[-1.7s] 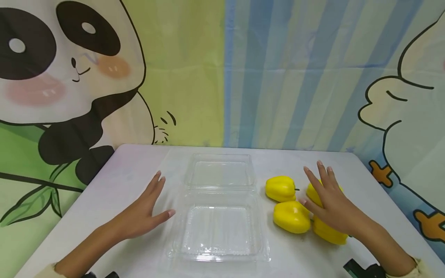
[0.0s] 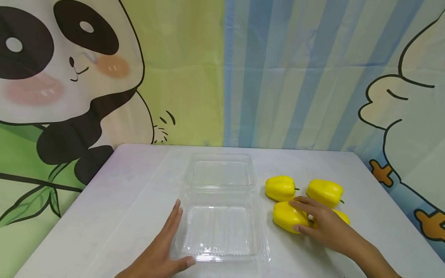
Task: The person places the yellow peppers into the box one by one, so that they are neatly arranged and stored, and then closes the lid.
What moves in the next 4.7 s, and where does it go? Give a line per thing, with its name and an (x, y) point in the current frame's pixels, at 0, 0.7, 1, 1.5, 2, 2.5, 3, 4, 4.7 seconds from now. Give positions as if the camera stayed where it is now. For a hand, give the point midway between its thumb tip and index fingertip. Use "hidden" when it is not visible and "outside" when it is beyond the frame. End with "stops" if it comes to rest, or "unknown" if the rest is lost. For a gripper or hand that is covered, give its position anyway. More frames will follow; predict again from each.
yellow bell pepper: (291, 217) (291, 217) (292, 216) (289, 215) (288, 209) (284, 203) (267, 201) (229, 218) (208, 228)
left hand: (185, 234) (190, 234) (193, 232) stops
right hand: (289, 217) (289, 216) (290, 216) (291, 215) (291, 209) (288, 203) (273, 201) (234, 216) (211, 226)

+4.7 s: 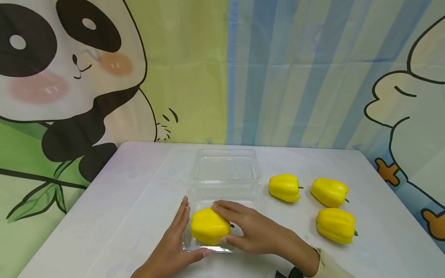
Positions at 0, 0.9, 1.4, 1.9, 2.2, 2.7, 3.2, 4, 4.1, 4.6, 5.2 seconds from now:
right hand: (214, 224) (207, 225) (206, 229) (206, 223) (210, 217) (226, 201) (255, 192) (276, 182) (277, 182) (279, 185) (282, 189)

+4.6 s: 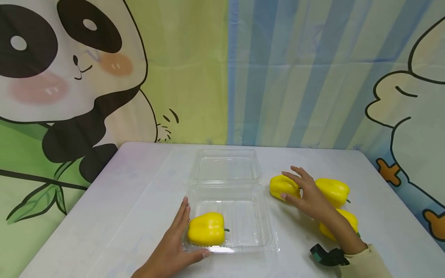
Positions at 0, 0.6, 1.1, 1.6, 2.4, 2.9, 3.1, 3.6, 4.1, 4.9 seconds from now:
yellow bell pepper: (284, 188) (285, 189) (285, 189) (284, 188) (279, 180) (277, 179) (276, 179) (270, 181) (266, 184) (259, 194)
right hand: (280, 186) (283, 189) (283, 189) (283, 188) (282, 180) (279, 179) (278, 180) (272, 182) (267, 185) (260, 198)

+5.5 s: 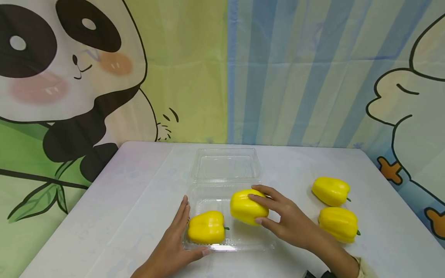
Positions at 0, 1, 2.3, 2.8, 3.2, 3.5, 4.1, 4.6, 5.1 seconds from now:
yellow bell pepper: (250, 207) (248, 221) (246, 228) stops
right hand: (251, 211) (249, 226) (243, 234) (243, 234) (243, 233) (244, 231) (256, 221) (283, 216) (304, 212)

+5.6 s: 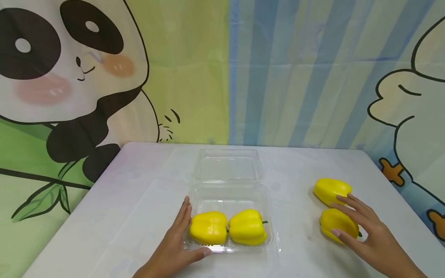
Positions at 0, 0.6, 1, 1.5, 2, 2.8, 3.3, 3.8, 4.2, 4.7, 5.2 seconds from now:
yellow bell pepper: (339, 226) (339, 226) (340, 226) (339, 225) (339, 225) (326, 220) (313, 219) (303, 213) (296, 208) (282, 198) (261, 193)
right hand: (330, 220) (335, 226) (334, 230) (335, 230) (334, 228) (324, 221) (310, 220) (300, 215) (294, 211) (281, 201) (259, 196)

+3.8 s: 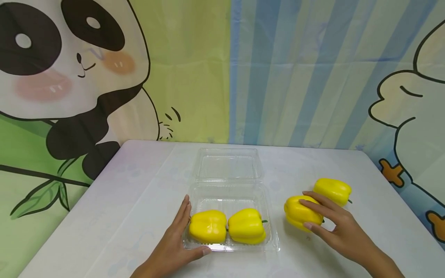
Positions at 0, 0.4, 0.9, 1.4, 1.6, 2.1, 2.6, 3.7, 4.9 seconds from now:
yellow bell pepper: (303, 213) (296, 207) (283, 197) (261, 192) (252, 191) (228, 191) (213, 191) (207, 193) (206, 198)
right hand: (300, 215) (294, 210) (281, 200) (259, 196) (248, 194) (223, 195) (207, 192) (200, 194) (200, 193)

